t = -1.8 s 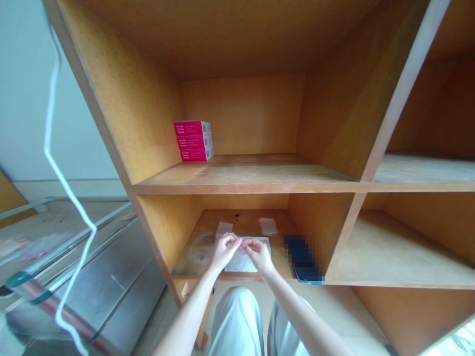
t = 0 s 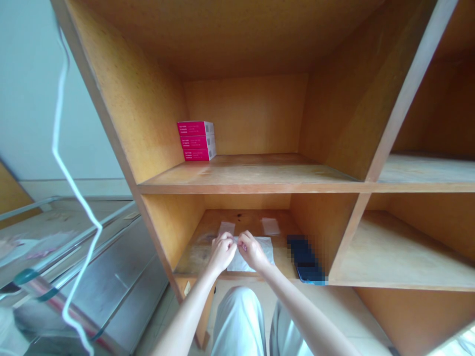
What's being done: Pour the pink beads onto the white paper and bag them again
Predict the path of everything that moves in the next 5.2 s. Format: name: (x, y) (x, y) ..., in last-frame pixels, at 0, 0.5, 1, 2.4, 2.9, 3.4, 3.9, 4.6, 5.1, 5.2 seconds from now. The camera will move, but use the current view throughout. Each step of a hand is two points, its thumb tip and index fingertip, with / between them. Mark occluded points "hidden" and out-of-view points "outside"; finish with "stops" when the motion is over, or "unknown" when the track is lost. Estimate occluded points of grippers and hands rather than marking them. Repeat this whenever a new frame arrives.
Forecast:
left hand: (233, 243)/(236, 251) (233, 245)/(236, 251) (241, 258)/(242, 236) (237, 250)/(232, 237) stops

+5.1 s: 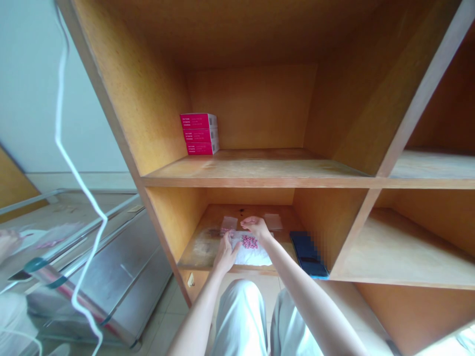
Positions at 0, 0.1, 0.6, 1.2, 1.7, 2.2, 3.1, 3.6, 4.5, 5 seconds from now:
right hand: (241, 224)/(242, 224) (239, 227)/(239, 228) (241, 228)/(240, 234) (261, 239)/(257, 242) (248, 230)/(245, 230) (241, 235)/(240, 238) unknown

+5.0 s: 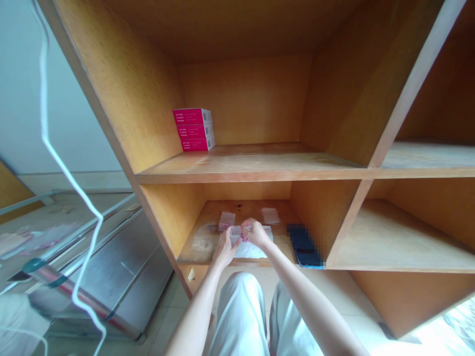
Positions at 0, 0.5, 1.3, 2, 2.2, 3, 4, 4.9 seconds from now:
right hand: (244, 229)/(241, 230) (253, 226)/(249, 225) (251, 231)/(250, 232) (256, 230)/(253, 233) (256, 233)/(255, 238) (242, 228)/(239, 232) (247, 228)/(246, 226) (242, 237)/(238, 240)

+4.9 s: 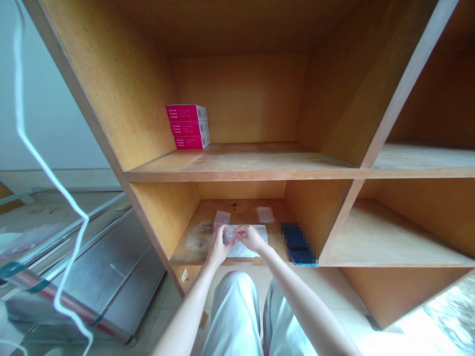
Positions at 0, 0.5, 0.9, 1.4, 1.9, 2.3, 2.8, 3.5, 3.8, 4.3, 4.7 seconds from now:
small clear zip bag: (229, 235) (236, 233) (239, 237) (243, 245) (242, 246) (243, 246) (242, 245) (243, 245) (242, 245) (242, 232) (238, 233)
left hand: (233, 239)/(227, 226) (232, 225)/(230, 222) (236, 225)/(236, 228) (239, 231)/(239, 234) (239, 232)/(239, 235) (242, 232)/(241, 233) (241, 232)/(242, 232) (241, 232)/(237, 236) (240, 233)/(235, 238) (246, 245)/(236, 234) (243, 241)/(235, 232)
right hand: (237, 236)/(233, 239) (243, 222)/(242, 224) (247, 222)/(246, 225) (249, 229)/(248, 234) (248, 231)/(247, 235) (246, 233)/(246, 235) (245, 232)/(244, 234) (249, 230)/(246, 235) (249, 234)/(244, 238) (255, 226)/(248, 222) (249, 228)/(242, 226)

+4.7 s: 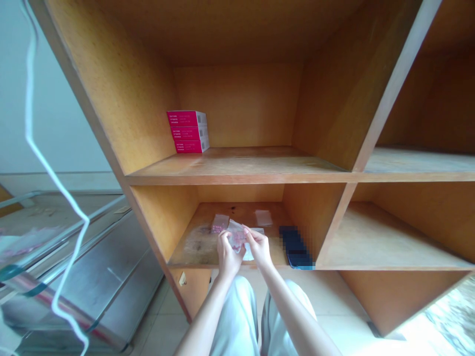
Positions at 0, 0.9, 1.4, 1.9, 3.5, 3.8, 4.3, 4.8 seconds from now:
small clear zip bag: (236, 235) (222, 216) (222, 220) (222, 222) (220, 223) (220, 223) (220, 223) hidden
small clear zip bag: (263, 218) (263, 218) (263, 218) (263, 218) (261, 211) (260, 207) (244, 226) (234, 231)
left hand: (241, 244)/(233, 235) (226, 219)/(216, 216) (228, 221)/(218, 218) (222, 226)/(221, 222) (219, 235)/(219, 234) (217, 234)/(215, 230) (233, 228)/(227, 225) (229, 223)/(227, 222)
right hand: (246, 231)/(240, 229) (258, 231)/(254, 232) (258, 232)/(253, 232) (257, 232)/(253, 233) (266, 213)/(265, 207) (266, 210)/(262, 204) (251, 232)/(249, 227) (247, 242)/(241, 234)

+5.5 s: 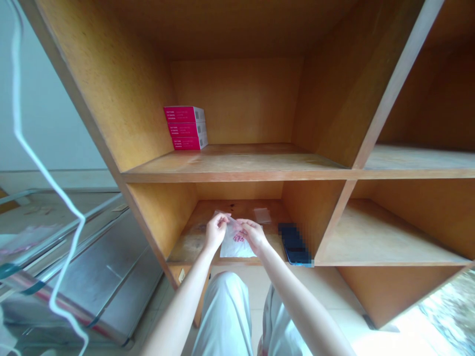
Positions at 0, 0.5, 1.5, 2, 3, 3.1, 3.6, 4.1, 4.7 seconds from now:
small clear zip bag: (235, 232) (234, 234) (234, 233) (234, 233) (231, 232) (231, 233) (230, 235) (225, 233) (225, 234)
left hand: (225, 223)/(228, 223) (230, 224)/(233, 228) (230, 227)/(231, 231) (230, 227)/(231, 233) (235, 243)/(236, 220) (235, 245)/(237, 222) (234, 244)/(236, 227) (229, 233)/(227, 225) (229, 235)/(222, 225)
right hand: (241, 223)/(238, 222) (237, 227)/(234, 226) (240, 226)/(240, 228) (239, 227)/(233, 228) (235, 233)/(233, 236) (233, 236)/(231, 236) (232, 238)/(229, 236) unknown

